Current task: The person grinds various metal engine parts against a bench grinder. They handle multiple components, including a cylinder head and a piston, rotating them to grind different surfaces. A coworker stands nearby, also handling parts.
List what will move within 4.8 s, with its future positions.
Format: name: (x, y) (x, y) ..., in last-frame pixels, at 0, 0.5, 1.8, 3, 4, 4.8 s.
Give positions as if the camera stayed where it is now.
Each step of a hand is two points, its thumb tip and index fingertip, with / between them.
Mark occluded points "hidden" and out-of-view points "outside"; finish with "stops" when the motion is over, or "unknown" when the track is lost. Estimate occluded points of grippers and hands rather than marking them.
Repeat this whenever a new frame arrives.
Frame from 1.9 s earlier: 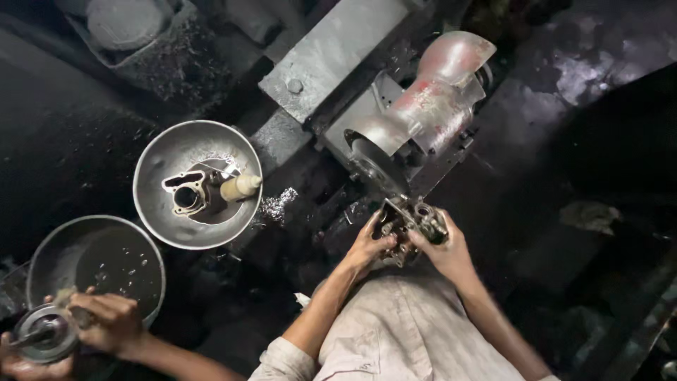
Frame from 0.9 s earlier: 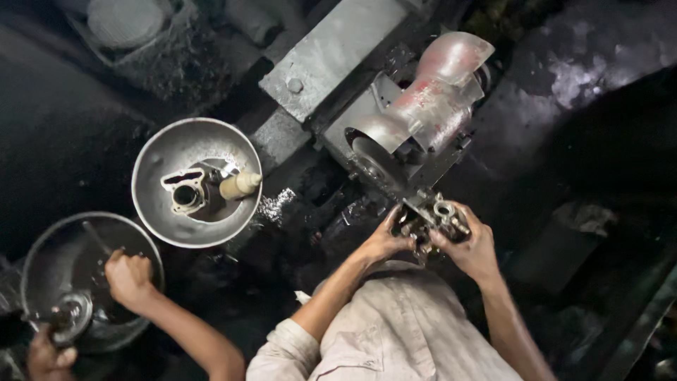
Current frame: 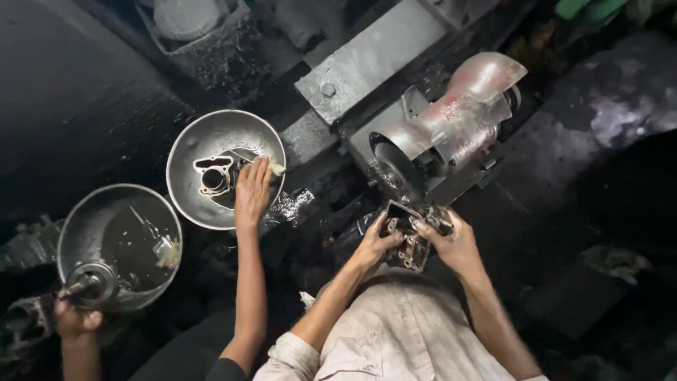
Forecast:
metal engine cylinder head: (414, 233) (417, 237) (452, 233) (434, 224) (432, 234) (430, 229)
left hand: (403, 238)/(399, 211) (427, 252)/(397, 215) (426, 226)/(443, 216) (419, 219)/(423, 211) (413, 231)/(420, 217) (411, 225)/(424, 215)
right hand: (421, 227)/(427, 216) (434, 228)/(428, 217) (465, 233)/(479, 213) (450, 212)/(449, 204) (436, 234)/(445, 206) (433, 229)/(445, 200)

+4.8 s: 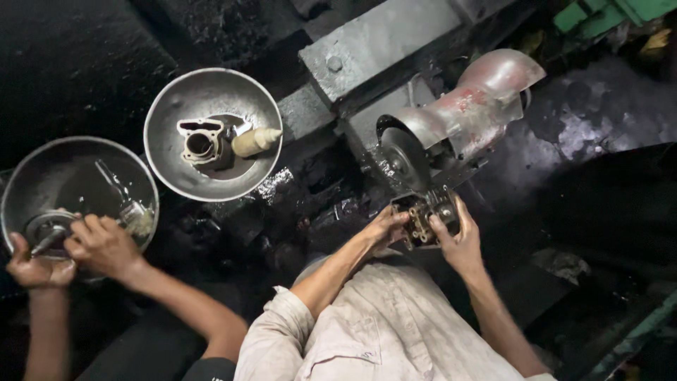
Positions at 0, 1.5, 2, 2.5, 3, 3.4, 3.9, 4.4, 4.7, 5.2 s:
metal engine cylinder head: (426, 218) (429, 224) (425, 223) (435, 214) (422, 213) (423, 247) (422, 227) (401, 217) (399, 234) (430, 256)
left hand: (407, 212)/(419, 204) (399, 220)/(437, 219) (400, 214)/(430, 217) (411, 213)/(424, 214) (407, 218)/(403, 210) (411, 249)/(416, 229) (401, 224)/(416, 212) (386, 211)/(399, 213) (389, 233)/(375, 210) (421, 249)/(424, 217)
right hand: (432, 217)/(448, 190) (420, 207)/(441, 199) (427, 209)/(445, 208) (446, 225)/(453, 198) (447, 215)/(445, 203) (455, 225)/(439, 211) (440, 229)/(452, 211) (415, 205)/(414, 203) (414, 222)/(410, 212) (446, 236)/(467, 215)

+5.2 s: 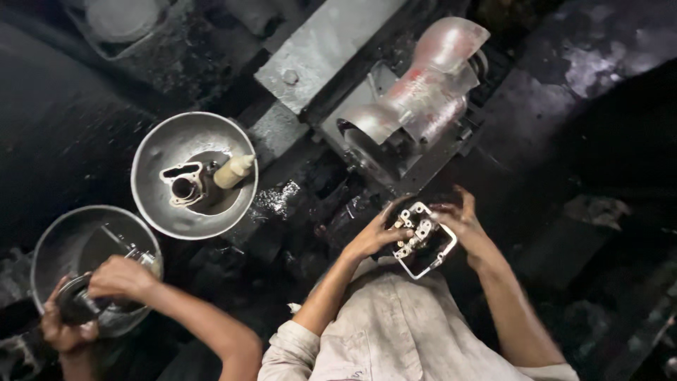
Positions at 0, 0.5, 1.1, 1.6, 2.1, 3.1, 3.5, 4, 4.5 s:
metal engine cylinder head: (425, 239) (440, 232) (401, 199) (419, 235) (417, 238) (410, 217) (395, 218) (396, 228) (412, 240)
left hand: (411, 235)/(411, 201) (424, 235)/(419, 206) (381, 205)/(391, 203) (390, 269)/(374, 231) (383, 272)/(382, 215) (379, 223)/(388, 207) (368, 218)/(384, 208) (390, 236)/(382, 199) (379, 212)/(414, 228)
right hand: (436, 215)/(457, 188) (458, 245)/(466, 213) (420, 192)/(421, 173) (432, 243)/(434, 208) (423, 230)/(436, 208) (434, 247)/(438, 202) (404, 223)/(417, 197) (420, 194)/(415, 191) (454, 267)/(441, 203)

